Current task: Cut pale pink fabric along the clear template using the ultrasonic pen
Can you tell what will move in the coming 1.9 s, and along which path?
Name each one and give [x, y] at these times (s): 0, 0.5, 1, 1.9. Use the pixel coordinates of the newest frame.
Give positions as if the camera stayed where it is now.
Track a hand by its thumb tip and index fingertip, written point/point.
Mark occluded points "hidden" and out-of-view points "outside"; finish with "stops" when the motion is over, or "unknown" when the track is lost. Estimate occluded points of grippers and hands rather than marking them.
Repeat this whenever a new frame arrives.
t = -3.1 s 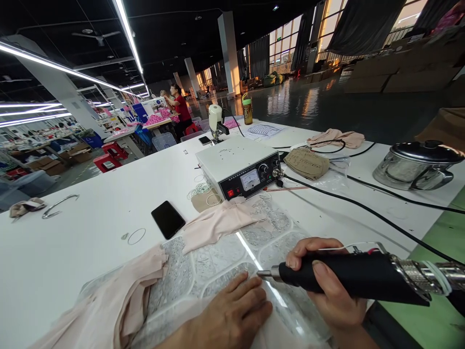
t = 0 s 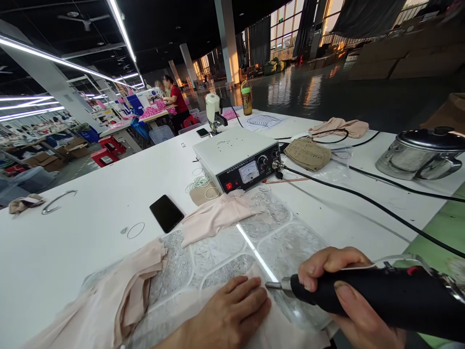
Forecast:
black ultrasonic cutting pen: [369, 293] [392, 310] [391, 313] outside
left hand: [260, 323]/[271, 304] [263, 333]/[273, 310] [262, 329]/[275, 312] [268, 335]/[274, 312]
right hand: [333, 272]/[331, 273] [363, 289]/[351, 284] [347, 290]/[343, 289] [427, 341]/[400, 320]

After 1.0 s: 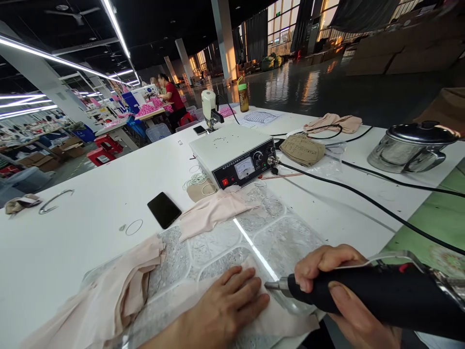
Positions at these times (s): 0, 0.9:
black ultrasonic cutting pen: [367, 291] [413, 331]
right hand: [330, 273]/[327, 272] [399, 314]/[377, 298]

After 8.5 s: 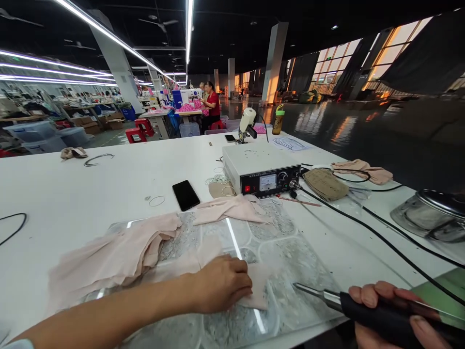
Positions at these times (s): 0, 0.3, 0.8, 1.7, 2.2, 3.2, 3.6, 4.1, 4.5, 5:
black ultrasonic cutting pen: [389, 322] [380, 308] [363, 289] [355, 282] [346, 272] [328, 267] [326, 267] [334, 269] [341, 271] [350, 273]
left hand: [250, 293]/[246, 295] [266, 291]/[273, 280] [262, 293]/[271, 274] [262, 293]/[272, 274] [262, 294]/[271, 274] [264, 295]/[270, 275] [264, 293]/[270, 275] [263, 293]/[270, 276] [263, 294]/[270, 275] [253, 308]/[263, 298]
right hand: [416, 321]/[404, 306] [397, 308]/[394, 294] [378, 288]/[375, 278] [367, 279]/[365, 274] [354, 268]/[357, 264] [333, 260]/[336, 258] [327, 256]/[332, 259] unknown

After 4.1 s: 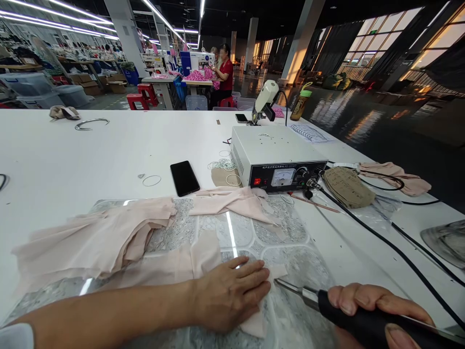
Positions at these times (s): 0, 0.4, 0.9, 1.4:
black ultrasonic cutting pen: [369, 314] [381, 320] [398, 330] outside
left hand: [262, 308]/[271, 287] [261, 309]/[271, 286] [250, 334]/[262, 320] [250, 305]/[257, 295]

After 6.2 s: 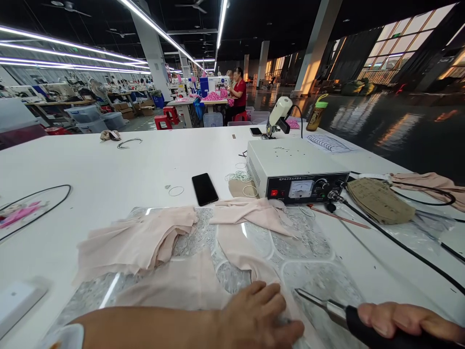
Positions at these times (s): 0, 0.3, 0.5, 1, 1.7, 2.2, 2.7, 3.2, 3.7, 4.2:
black ultrasonic cutting pen: hidden hidden hidden outside [442, 346] outside outside outside outside outside
sheer pale pink fabric piece: [222, 286] [234, 277] [238, 298] [239, 306] [243, 290] [236, 275] [234, 277] stops
left hand: [291, 343]/[293, 321] [259, 286]/[275, 280] [261, 276]/[260, 281] [271, 303]/[280, 300] [254, 276]/[264, 272] [267, 297]/[278, 295] [275, 340]/[292, 328] [276, 336]/[292, 321] [286, 315]/[291, 316] [293, 318]/[289, 322]

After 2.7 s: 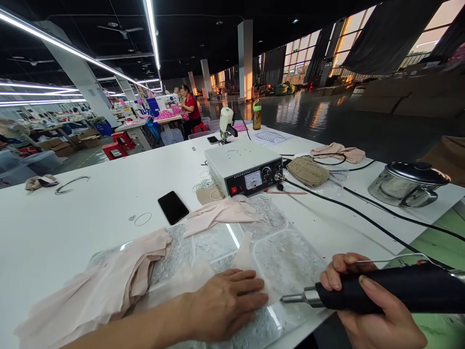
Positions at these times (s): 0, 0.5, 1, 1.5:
black ultrasonic cutting pen: [381, 291] [373, 312] [376, 315] [377, 313]
left hand: [256, 314]/[268, 297] [258, 311]/[269, 292] [263, 289]/[269, 289] [270, 289]/[268, 294]
right hand: [360, 277]/[354, 268] [374, 301]/[368, 288] [377, 301]/[374, 293] [375, 298]/[369, 290]

